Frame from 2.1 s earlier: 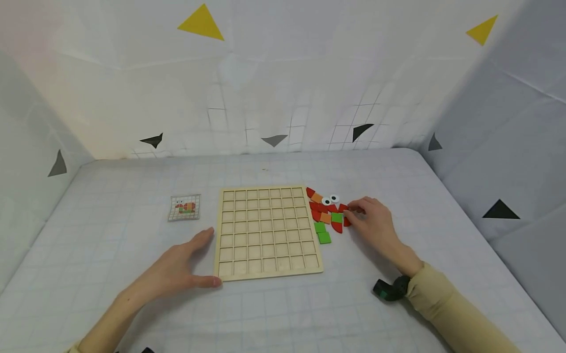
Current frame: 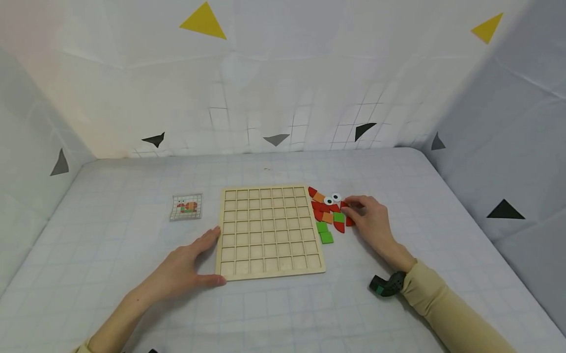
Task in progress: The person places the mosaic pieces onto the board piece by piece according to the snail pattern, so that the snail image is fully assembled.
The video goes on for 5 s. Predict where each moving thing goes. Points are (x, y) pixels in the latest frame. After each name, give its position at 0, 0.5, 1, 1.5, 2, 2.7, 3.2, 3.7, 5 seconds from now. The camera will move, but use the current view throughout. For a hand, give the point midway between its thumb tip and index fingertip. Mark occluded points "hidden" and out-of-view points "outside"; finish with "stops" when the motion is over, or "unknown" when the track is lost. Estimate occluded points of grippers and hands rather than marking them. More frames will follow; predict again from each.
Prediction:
red quarter-circle tile: (345, 204) (338, 201) (313, 205) (295, 206) (293, 209) stops
right hand: (350, 206) (344, 203) (318, 206) (300, 207) (297, 211) (297, 212) (297, 212) (308, 204) (338, 219)

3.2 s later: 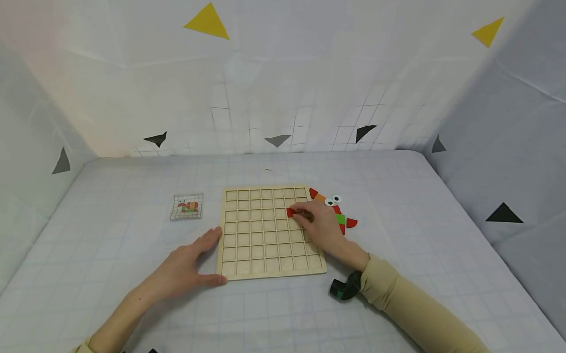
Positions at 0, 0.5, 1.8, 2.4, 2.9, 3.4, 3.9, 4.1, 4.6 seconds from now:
orange square tile: (329, 218) (329, 218) (329, 218) (329, 218) (329, 218) (329, 218) (331, 214) (323, 213) (303, 212)
right hand: (298, 213) (309, 204) (339, 220) (340, 219) (341, 219) (341, 219) (342, 216) (335, 215) (314, 214)

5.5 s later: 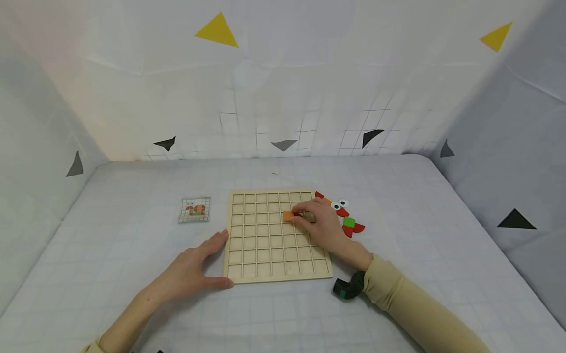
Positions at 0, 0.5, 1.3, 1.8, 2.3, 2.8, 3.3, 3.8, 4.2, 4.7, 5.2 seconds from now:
right hand: (298, 216) (296, 217) (296, 216) (325, 198) (342, 210) stops

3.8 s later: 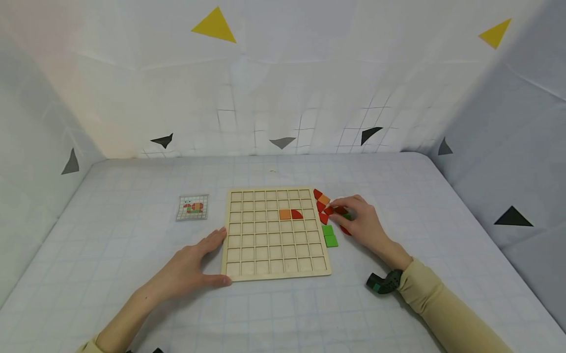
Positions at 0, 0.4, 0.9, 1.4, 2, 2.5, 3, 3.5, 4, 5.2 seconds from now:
red quarter-circle tile: (329, 211) (330, 210) (333, 211) (335, 210) (329, 209) (305, 215) (300, 222) stops
right hand: (337, 212) (338, 211) (337, 212) (339, 211) (333, 210) (310, 217) (304, 224) (303, 225) (305, 221) (325, 200)

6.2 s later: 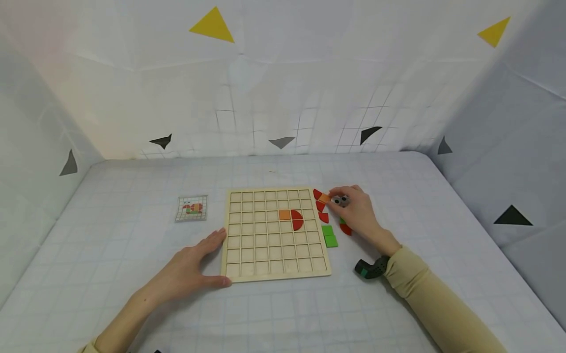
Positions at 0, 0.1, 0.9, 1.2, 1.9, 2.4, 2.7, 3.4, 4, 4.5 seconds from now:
orange square tile: (325, 199) (324, 198) (305, 206) (294, 218) (287, 225) stops
right hand: (334, 199) (335, 198) (315, 208) (305, 220) (297, 227) (296, 227) (296, 228) (330, 205) stops

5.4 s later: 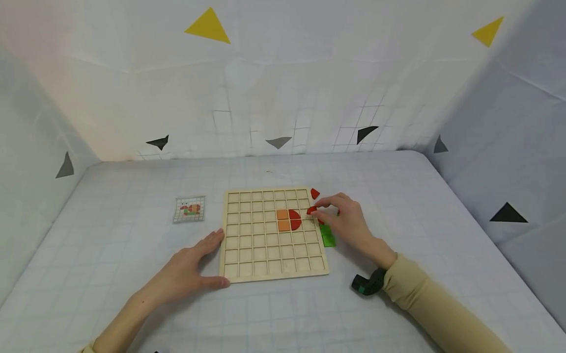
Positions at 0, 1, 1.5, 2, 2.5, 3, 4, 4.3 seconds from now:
red quarter-circle tile: (311, 210) (270, 213) stops
right hand: (320, 211) (279, 212) (277, 214) (277, 214) (309, 196) (323, 195) stops

